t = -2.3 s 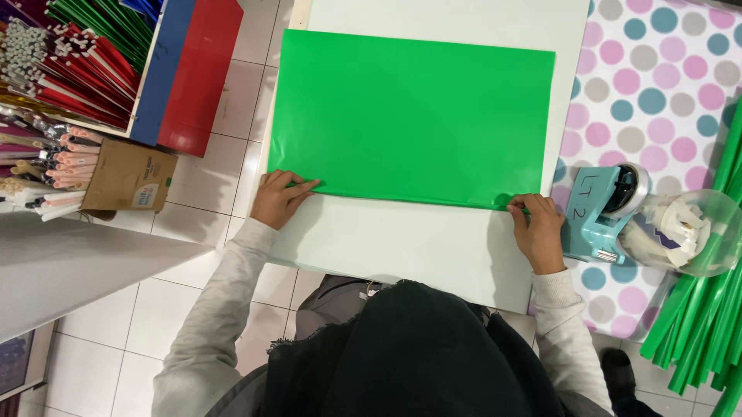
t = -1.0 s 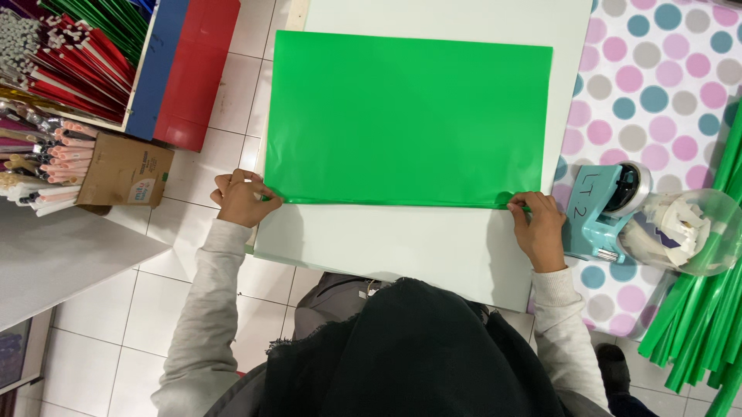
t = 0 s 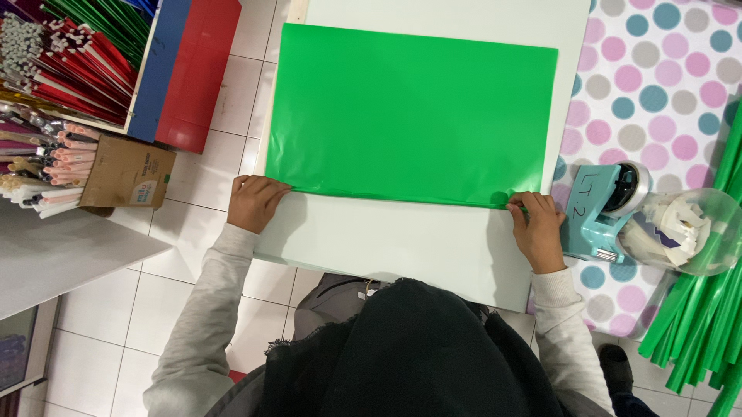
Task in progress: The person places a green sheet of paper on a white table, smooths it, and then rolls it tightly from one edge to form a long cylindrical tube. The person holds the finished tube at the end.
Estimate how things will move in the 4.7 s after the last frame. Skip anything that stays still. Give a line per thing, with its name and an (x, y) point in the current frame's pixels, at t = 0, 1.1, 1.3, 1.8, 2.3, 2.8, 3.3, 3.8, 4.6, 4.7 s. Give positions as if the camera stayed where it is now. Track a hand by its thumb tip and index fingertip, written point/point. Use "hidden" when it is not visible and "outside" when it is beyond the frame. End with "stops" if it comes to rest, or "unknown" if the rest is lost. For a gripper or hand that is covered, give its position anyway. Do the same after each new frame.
left hand: (286, 189)/(288, 189) (291, 192)/(294, 189) (291, 190)/(293, 189) (295, 189)/(294, 187) (295, 185)/(294, 186) (296, 184)/(294, 182) (296, 183)/(297, 174) (309, 191)/(308, 190) (322, 188)/(329, 186) (324, 193)/(335, 188)
right hand: (510, 205)/(510, 203) (518, 209)/(511, 209) (520, 206)/(512, 207) (521, 203)/(514, 203) (521, 203)/(513, 206) (516, 204)/(513, 207) (514, 204)/(522, 198) (498, 208)/(500, 207) (493, 202)/(487, 202) (483, 204)/(484, 201)

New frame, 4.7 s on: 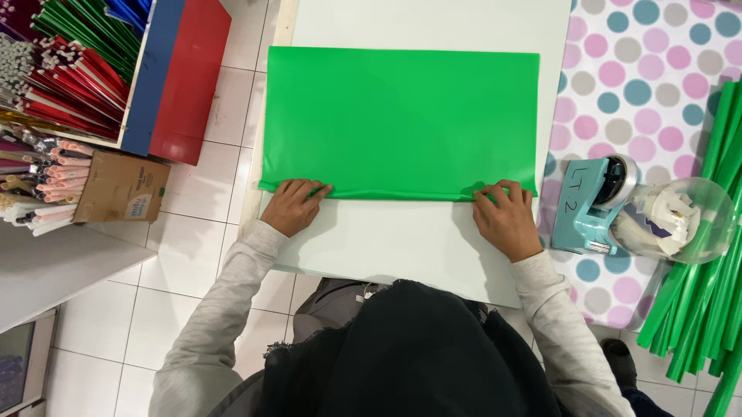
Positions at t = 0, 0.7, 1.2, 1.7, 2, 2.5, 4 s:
left hand: (317, 197)/(328, 191) (348, 201)/(352, 194) (384, 199)/(389, 195) (386, 203)/(383, 199) (386, 205)/(384, 197) (378, 207)/(382, 196) (272, 202)/(278, 198)
right hand: (475, 201)/(476, 198) (476, 199)/(475, 203) (418, 202)/(418, 201) (419, 206)/(420, 202) (419, 204)/(420, 199) (423, 202)/(426, 202) (428, 202)/(428, 207)

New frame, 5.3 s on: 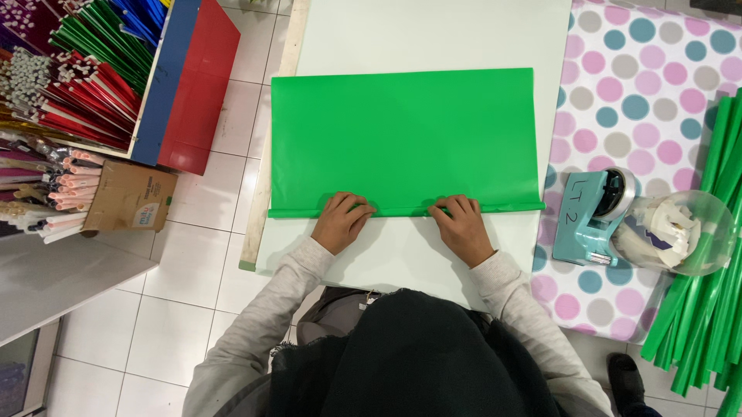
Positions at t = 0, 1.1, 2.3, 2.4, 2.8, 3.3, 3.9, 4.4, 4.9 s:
left hand: (369, 214)/(372, 211) (365, 210)/(370, 202) (365, 214)/(366, 208) (364, 213)/(364, 208) (363, 209)/(364, 207) (367, 208)/(368, 205) (367, 212)/(367, 205) (364, 199)/(367, 192) (369, 202)/(369, 193)
right hand: (435, 209)/(434, 214) (516, 203)/(514, 201) (471, 212)/(472, 206) (472, 212)/(473, 207) (477, 207)/(476, 208) (478, 206)/(478, 205) (476, 205)/(478, 202) (479, 199)/(477, 201) (471, 204)/(477, 203)

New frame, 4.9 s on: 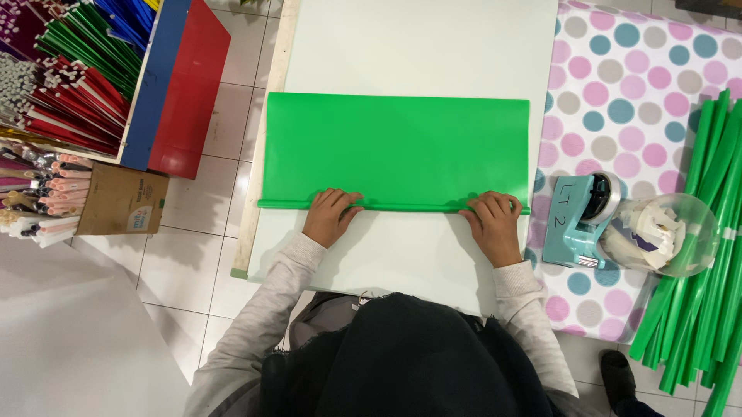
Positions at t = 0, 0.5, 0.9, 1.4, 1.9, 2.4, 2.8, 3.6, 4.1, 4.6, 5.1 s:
left hand: (361, 207)/(361, 199) (361, 208)/(361, 204) (358, 204)/(361, 202) (358, 205)/(362, 203) (362, 201)/(362, 198) (366, 204)/(365, 200) (366, 191)/(364, 192) (373, 197)/(371, 196) (376, 199)/(372, 194) (376, 194)/(372, 192) (375, 193)/(375, 187)
right hand: (462, 209)/(468, 207) (462, 210)/(466, 207) (468, 203)/(465, 204) (459, 204)/(461, 205) (459, 206)/(461, 200) (462, 202)/(461, 201) (463, 200)/(462, 196) (464, 194)/(467, 193) (454, 197)/(466, 191) (454, 195)/(462, 190) (458, 184)/(465, 183)

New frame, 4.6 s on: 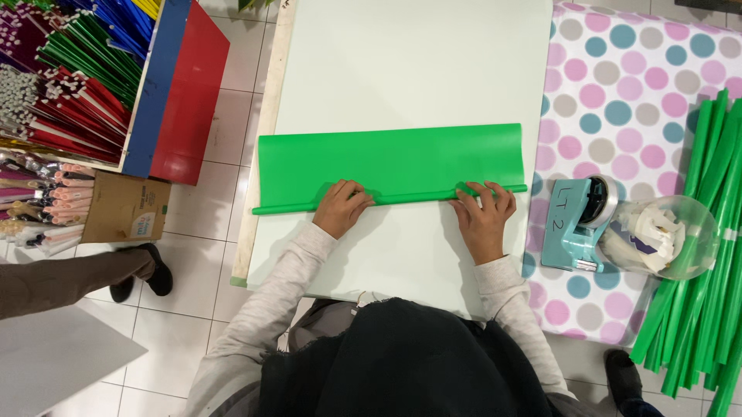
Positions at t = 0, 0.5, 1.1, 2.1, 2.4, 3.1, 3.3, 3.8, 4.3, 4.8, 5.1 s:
left hand: (372, 201)/(368, 198) (371, 199)/(371, 193) (371, 199)/(371, 197) (373, 192)/(372, 186) (372, 184)/(370, 174) (371, 180)/(373, 176) (370, 180)/(369, 180) (367, 180)/(368, 176) (369, 179)/(366, 180) (378, 190)/(375, 188) (377, 187)/(375, 185)
right hand: (450, 200)/(458, 195) (454, 189)/(460, 187) (450, 192)/(460, 186) (457, 181)/(459, 180) (455, 178)/(457, 172) (461, 177)/(461, 177) (455, 184)/(460, 183) (456, 186)/(461, 188) (449, 190)/(457, 183) (456, 187)/(460, 181) (454, 186)/(460, 182)

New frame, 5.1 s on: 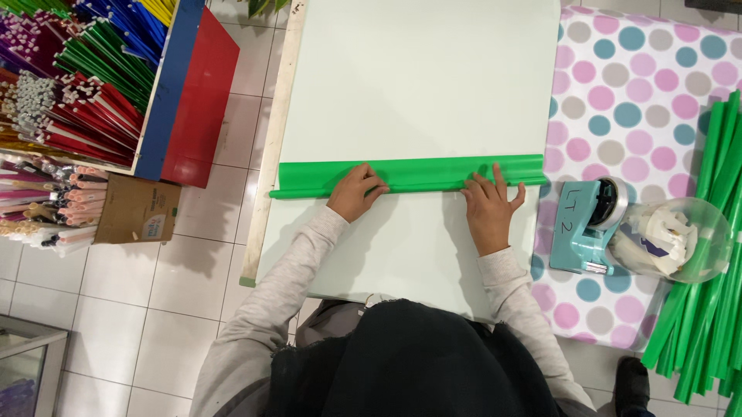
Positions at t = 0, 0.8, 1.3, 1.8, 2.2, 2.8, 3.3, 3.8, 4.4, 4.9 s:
green paper sheet: (409, 175) (410, 176) (409, 173) (408, 172) (407, 171) (399, 197) (392, 198) (403, 207) (408, 192) (409, 196)
left hand: (385, 188)/(383, 187) (387, 187)/(383, 186) (385, 184)/(386, 181) (385, 183)/(383, 179) (383, 170)/(379, 171) (396, 197)/(383, 187) (347, 113)/(345, 98) (318, 73)/(297, 53) (330, 68)/(341, 67) (349, 90)/(366, 75)
right hand: (462, 188)/(468, 184) (462, 184)/(469, 178) (463, 175)/(467, 172) (465, 171)/(468, 171) (460, 173)/(464, 167) (440, 222)/(458, 220) (441, 252)/(444, 287) (456, 277)/(452, 300) (455, 277)/(462, 284) (440, 256)/(423, 264)

